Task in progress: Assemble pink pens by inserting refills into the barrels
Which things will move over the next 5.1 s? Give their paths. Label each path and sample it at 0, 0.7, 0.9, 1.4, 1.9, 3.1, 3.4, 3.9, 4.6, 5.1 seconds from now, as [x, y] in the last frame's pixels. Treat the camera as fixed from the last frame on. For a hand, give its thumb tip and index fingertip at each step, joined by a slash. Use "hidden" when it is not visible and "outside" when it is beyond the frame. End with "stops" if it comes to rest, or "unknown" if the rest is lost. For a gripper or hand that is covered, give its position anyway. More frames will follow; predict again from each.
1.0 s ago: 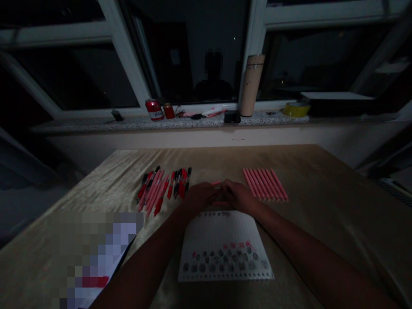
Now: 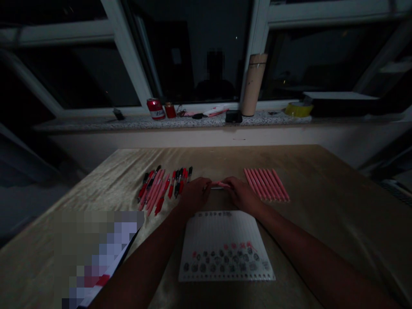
white pen refill: [219, 188] [219, 188] [219, 188] [219, 188] [219, 188] [217, 189] [217, 181] [213, 175] [215, 182] [222, 180]
left hand: [212, 185]/[211, 184] [211, 186]/[211, 185] [211, 187]/[211, 187] [214, 189]/[216, 186] [214, 191]/[220, 184] [211, 191]/[211, 189] [212, 184]/[212, 185] [204, 175]/[204, 177] [207, 180]/[204, 183] [222, 189]/[221, 182]
right hand: [226, 188]/[222, 184] [228, 188]/[223, 184] [228, 189]/[222, 186] [227, 191]/[220, 187] [227, 192]/[218, 188] [232, 180]/[233, 174] [233, 179]/[235, 175] [230, 182]/[228, 177] [226, 187]/[221, 182] [227, 186]/[222, 182]

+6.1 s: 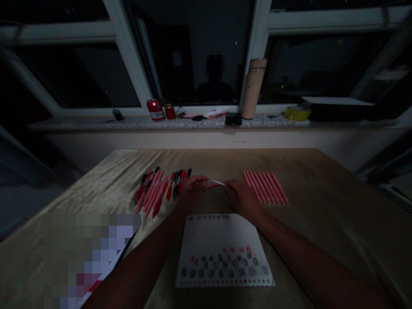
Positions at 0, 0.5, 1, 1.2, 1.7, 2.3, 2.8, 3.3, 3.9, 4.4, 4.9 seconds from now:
pink pen barrel: [212, 186] [212, 186] [212, 186] [212, 186] [212, 186] [212, 186] [212, 186] [215, 191] [216, 194] [216, 195] [215, 191]
white pen refill: [222, 184] [220, 187] [221, 187] [221, 188] [222, 190] [221, 189] [224, 190] [231, 193] [233, 192] [240, 185] [244, 180]
left hand: [206, 182]/[207, 181] [208, 184]/[207, 184] [208, 185]/[207, 185] [207, 186]/[207, 185] [213, 191]/[214, 189] [214, 193]/[213, 185] [210, 189]/[208, 189] [212, 190]/[212, 190] [217, 193]/[211, 194] [222, 196]/[214, 199] [215, 194]/[212, 193]
right hand: [226, 188]/[222, 187] [227, 191]/[224, 193] [227, 192]/[224, 193] [226, 192]/[224, 193] [226, 194]/[222, 193] [226, 195]/[220, 190] [226, 196]/[219, 189] [226, 195]/[221, 190] [227, 192]/[224, 189] [232, 183]/[230, 187] [237, 178]/[241, 192]

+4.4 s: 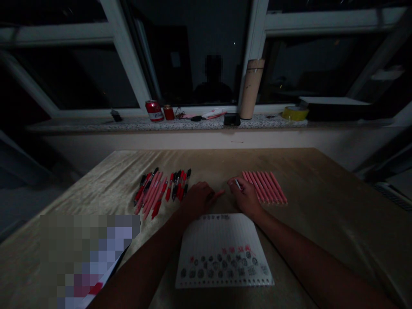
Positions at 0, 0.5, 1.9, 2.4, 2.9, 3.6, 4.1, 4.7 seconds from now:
pink pen barrel: [215, 196] [214, 191] [211, 182] [206, 174] [209, 177] [211, 181] [215, 183] [210, 178]
white pen refill: [239, 185] [243, 180] [243, 174] [226, 183] [223, 186] [220, 186] hidden hidden
left hand: [221, 196]/[214, 199] [214, 194]/[212, 193] [211, 186]/[208, 184] [205, 177]/[203, 172] [208, 180]/[207, 177] [212, 183]/[210, 181] [214, 184]/[215, 184] [200, 176]/[202, 174]
right hand: [231, 183]/[229, 187] [236, 178]/[240, 192] [244, 172]/[237, 180] [227, 187]/[230, 196] [224, 190]/[225, 197] [225, 196]/[218, 183] [223, 196]/[219, 185] [225, 181]/[225, 178]

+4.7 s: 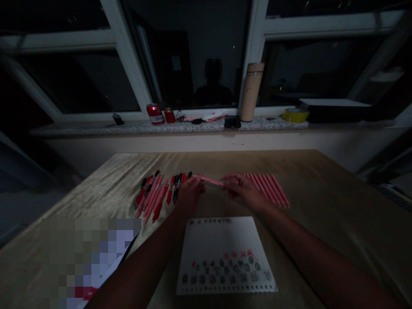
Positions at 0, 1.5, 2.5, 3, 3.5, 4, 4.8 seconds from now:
pink pen barrel: [212, 181] [211, 183] [215, 185] [214, 185] [216, 185] [218, 184] [226, 185]
left hand: [201, 179]/[203, 177] [202, 180]/[204, 178] [202, 181]/[205, 179] [203, 182]/[206, 180] [204, 181]/[209, 185] [205, 183]/[210, 184] [215, 189]/[216, 187]
right hand: [227, 184]/[226, 180] [224, 184]/[224, 195] [223, 190]/[222, 194] [225, 191]/[222, 193] [226, 187]/[226, 192] [229, 183]/[234, 192] [238, 176]/[233, 181]

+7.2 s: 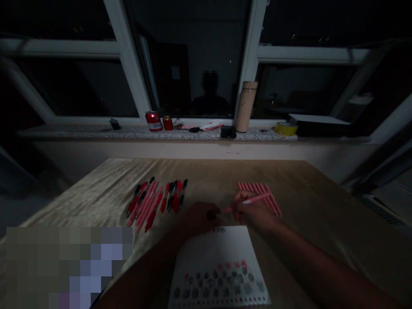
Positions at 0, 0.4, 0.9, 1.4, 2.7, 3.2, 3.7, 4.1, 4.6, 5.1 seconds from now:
pink pen barrel: [250, 201] [251, 214] [251, 216] [251, 216] [249, 217] [251, 216] [251, 216] [249, 218] [249, 210] [230, 201]
left hand: [220, 220]/[222, 216] [223, 225]/[220, 222] [224, 226]/[220, 222] [224, 226]/[220, 222] [224, 225]/[220, 222] [223, 225]/[220, 222] [224, 225]/[220, 222] [223, 224]/[219, 221] [228, 219]/[226, 221] [219, 206]/[220, 210]
right hand: [232, 205]/[236, 207] [234, 218]/[242, 221] [233, 219]/[241, 223] [234, 220]/[242, 223] [232, 220]/[241, 224] [235, 220]/[243, 224] [234, 221]/[242, 224] [233, 222]/[242, 226] [232, 209]/[234, 215] [253, 192]/[245, 199]

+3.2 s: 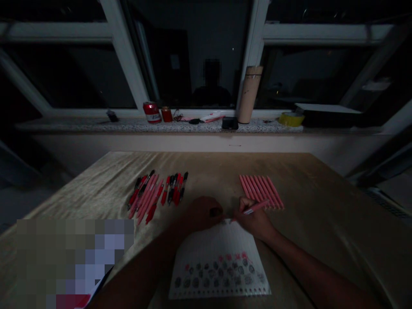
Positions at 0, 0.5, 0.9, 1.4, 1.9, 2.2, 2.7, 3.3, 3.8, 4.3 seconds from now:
pink pen barrel: [252, 209] [253, 209] [250, 211] [251, 203] [231, 194] [231, 196] [217, 201] [231, 196] [233, 188] [250, 182]
left hand: [225, 217]/[221, 214] [225, 218]/[221, 214] [224, 216]/[220, 214] [229, 212]/[228, 214] [219, 199]/[221, 203] [211, 191]/[215, 198] [209, 188]/[211, 198] [228, 212]/[228, 215] [232, 211]/[233, 216] [229, 206]/[221, 217]
right hand: [237, 213]/[244, 216] [236, 214]/[244, 217] [234, 215]/[243, 218] [233, 202]/[235, 208] [256, 185]/[247, 192] [248, 192]/[244, 196] [227, 216]/[229, 215] [230, 210]/[227, 209] [230, 208]/[229, 208] [251, 189]/[255, 200]

